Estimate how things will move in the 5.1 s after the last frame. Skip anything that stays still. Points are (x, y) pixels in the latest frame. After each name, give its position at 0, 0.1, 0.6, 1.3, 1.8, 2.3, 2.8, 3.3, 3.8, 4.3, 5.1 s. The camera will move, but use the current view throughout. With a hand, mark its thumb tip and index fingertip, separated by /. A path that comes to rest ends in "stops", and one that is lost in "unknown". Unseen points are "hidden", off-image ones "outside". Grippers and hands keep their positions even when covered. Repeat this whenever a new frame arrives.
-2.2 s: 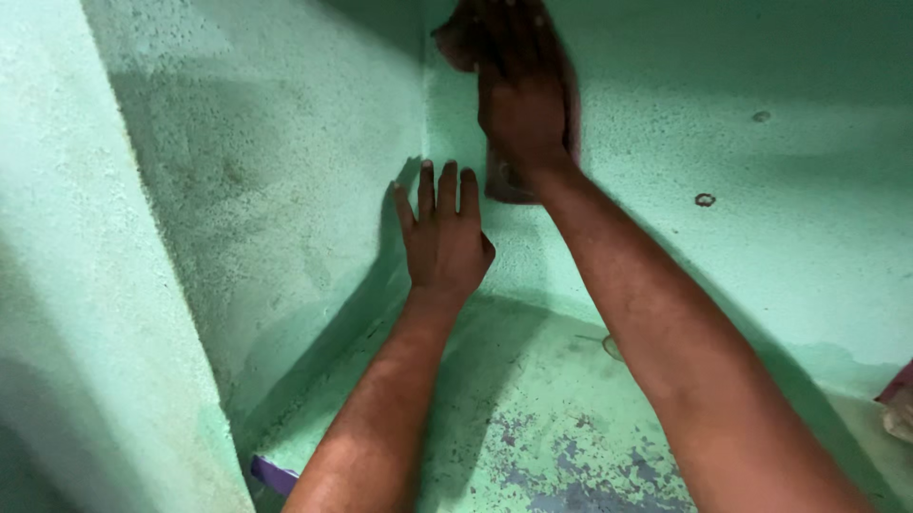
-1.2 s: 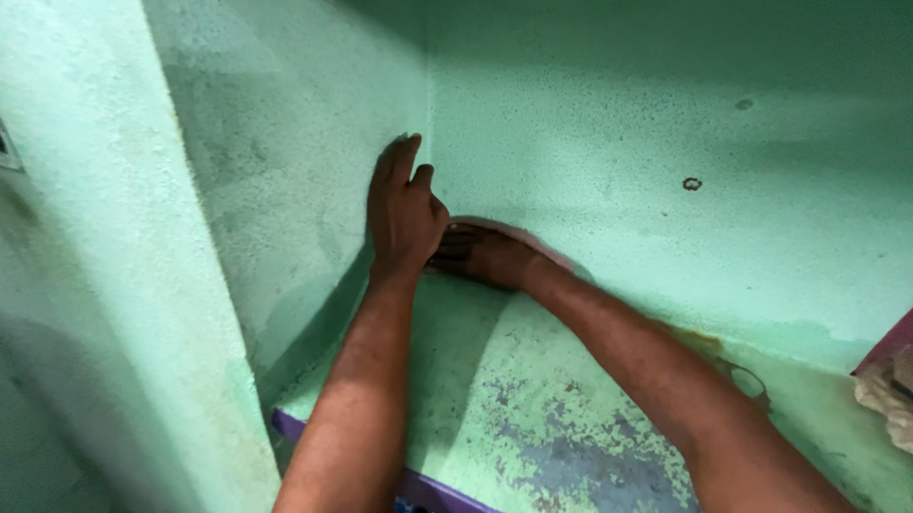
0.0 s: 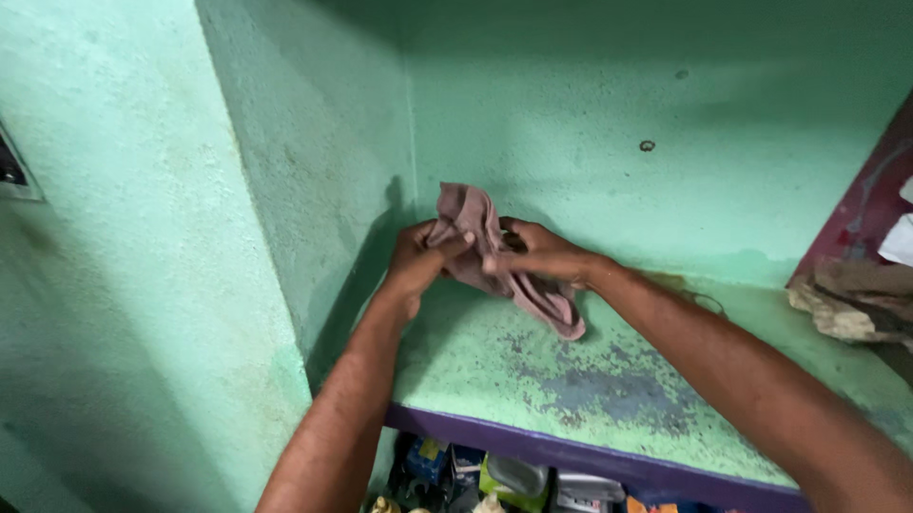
pink cloth: (492, 256) (490, 256) (520, 266) (367, 115) (356, 64) (396, 142) (401, 174) (367, 74) (276, 54) (321, 67) (279, 75)
left hand: (470, 238)/(465, 243) (464, 236)/(460, 244) (413, 222)/(405, 211) (372, 212)/(377, 189) (377, 216)/(384, 187) (381, 217)/(385, 184) (385, 210)/(375, 176) (389, 207)/(370, 173) (399, 225)/(352, 185) (404, 219)/(375, 184) (423, 287)/(344, 231)
right hand: (493, 268)/(497, 229) (489, 274)/(505, 231) (502, 187)/(497, 198) (346, 133)/(363, 104) (339, 38)/outside (389, 153)/(397, 124) (352, 202)/(372, 162) (355, 26)/(361, 24) (251, 111)/(254, 23) (303, 54)/outside (252, 67)/outside

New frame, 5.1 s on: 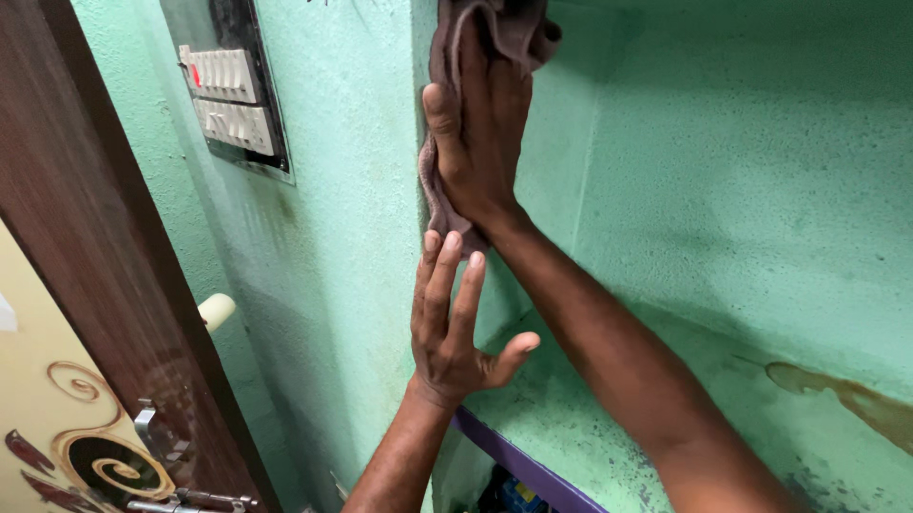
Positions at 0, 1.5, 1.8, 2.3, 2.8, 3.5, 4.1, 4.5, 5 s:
pink cloth: (464, 107) (564, 184) (538, 215) (507, 216) (556, 233) (511, 293) (577, 355) (590, 360) (585, 379)
left hand: (540, 333)/(477, 257) (536, 332)/(468, 258) (536, 338)/(465, 261) (539, 337)/(473, 254) (545, 352)/(505, 258) (524, 350)/(509, 279) (511, 353)/(505, 308) (499, 345)/(504, 322) (515, 341)/(512, 308)
right hand: (441, 100)/(469, 26) (555, 159)/(588, 124) (534, 172)/(570, 151) (499, 231)/(540, 193) (539, 213)/(561, 188) (489, 335)/(495, 291) (549, 302)/(566, 292) (547, 339)/(562, 306) (535, 352)/(535, 315)

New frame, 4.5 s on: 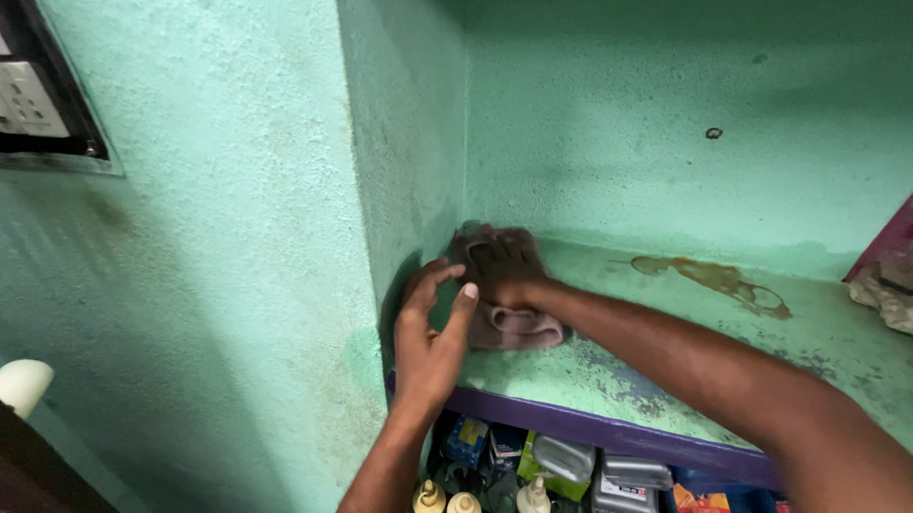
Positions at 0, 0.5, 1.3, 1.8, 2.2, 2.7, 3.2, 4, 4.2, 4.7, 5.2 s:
pink cloth: (506, 289) (519, 304) (606, 385) (571, 344) (540, 279) (536, 262) (559, 313) (544, 355) (534, 341) (530, 308) (555, 376)
left hand: (469, 291)/(460, 269) (482, 283)/(463, 255) (553, 351)/(496, 362) (543, 334)/(533, 309) (510, 260)/(501, 248) (517, 256)/(516, 236) (554, 321)/(544, 285) (524, 371)/(513, 329) (513, 355)/(503, 314) (513, 302)/(503, 270) (543, 401)/(526, 344)
right hand: (467, 282)/(469, 248) (472, 294)/(458, 261) (674, 435)/(630, 392) (551, 381)/(556, 323) (529, 290)/(524, 259) (530, 272)/(527, 243) (561, 337)/(553, 292) (547, 378)/(531, 331) (533, 365)/(519, 317) (527, 321)/(517, 279) (568, 405)/(546, 347)

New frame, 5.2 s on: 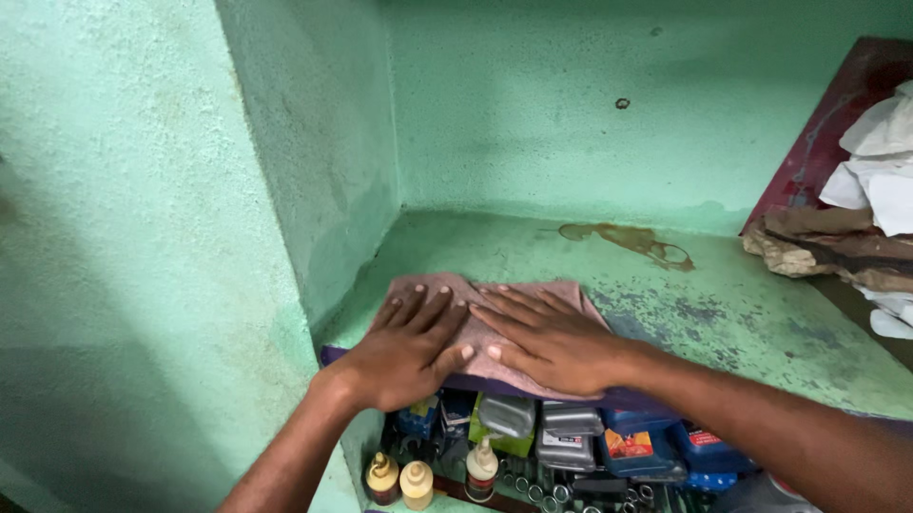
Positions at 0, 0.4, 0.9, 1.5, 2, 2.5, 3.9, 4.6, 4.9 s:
pink cloth: (485, 331) (494, 292) (482, 242) (500, 255) (566, 336) (573, 287) (612, 307) (613, 326) (621, 277)
left hand: (470, 352)/(459, 305) (486, 303)/(474, 263) (463, 237)/(459, 220) (488, 258)/(479, 232) (567, 370)/(538, 305) (563, 298)/(547, 257) (623, 356)/(589, 289) (547, 233)/(521, 246) (537, 247)/(535, 237)
right hand: (496, 355)/(479, 306) (496, 310)/(486, 271) (478, 248)/(467, 224) (504, 267)/(493, 238) (576, 363)/(556, 310) (575, 304)/(560, 266) (619, 330)/(601, 289) (573, 340)/(545, 302) (573, 281)/(556, 251)

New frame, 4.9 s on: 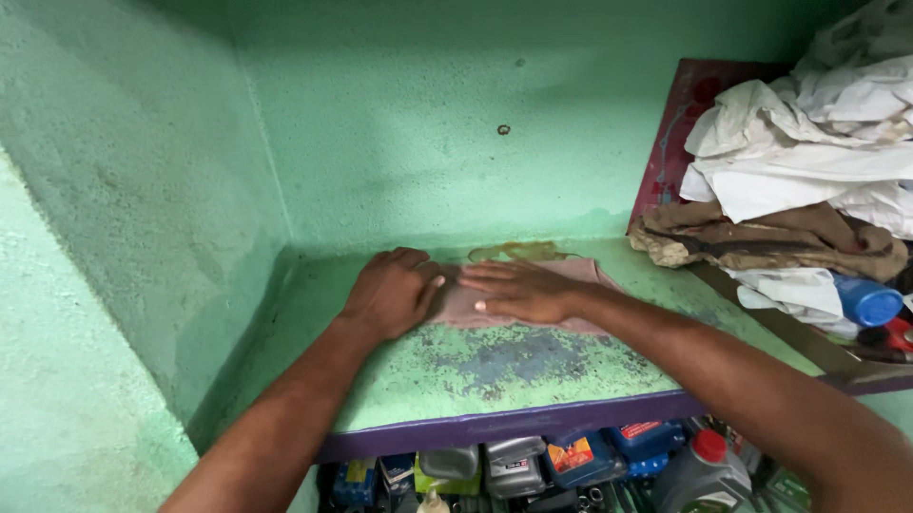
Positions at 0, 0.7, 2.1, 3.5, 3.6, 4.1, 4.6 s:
pink cloth: (525, 292) (538, 273) (569, 266) (627, 267) (619, 268) (661, 348) (692, 319)
left hand: (437, 281)/(435, 270) (434, 290)/(424, 285) (482, 292)/(494, 275) (506, 288)/(495, 285) (505, 285)/(496, 285) (516, 275)/(493, 286) (517, 288)/(499, 289)
right hand: (481, 306)/(461, 278) (495, 281)/(489, 252) (527, 264)/(524, 239) (585, 249)/(607, 232) (577, 255)/(589, 238) (609, 356)/(597, 309) (639, 302)/(660, 273)

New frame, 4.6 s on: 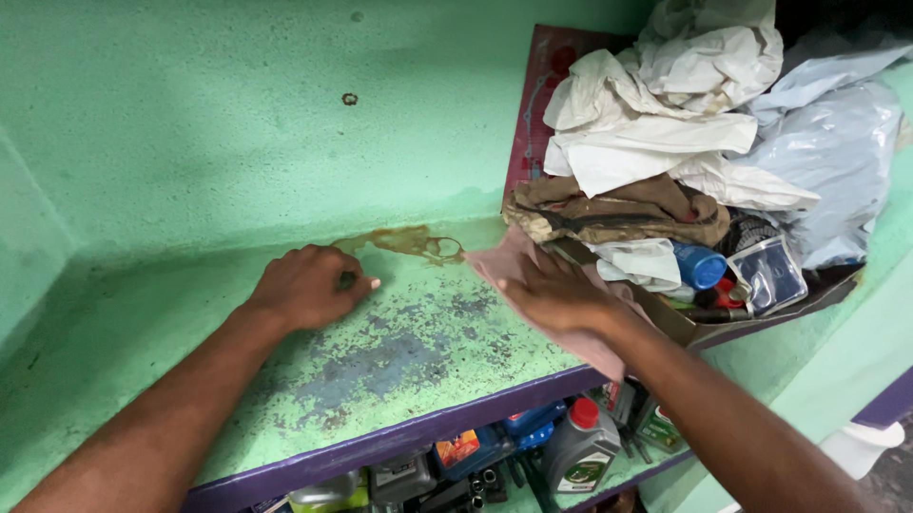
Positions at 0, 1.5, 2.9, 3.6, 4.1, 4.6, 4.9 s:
pink cloth: (556, 296) (509, 297) (484, 256) (452, 325) (472, 319) (465, 335) (468, 332)
left hand: (373, 287)/(356, 289) (370, 281)/(355, 290) (375, 277)/(368, 276) (412, 285)/(407, 274) (451, 333)/(426, 279) (507, 359)/(497, 292) (520, 375)/(518, 320)
right hand: (505, 286)/(526, 253) (459, 302)/(459, 264) (433, 250)/(446, 222) (447, 302)/(435, 291) (518, 319)/(503, 289) (562, 291)/(550, 275) (581, 272)/(567, 266)

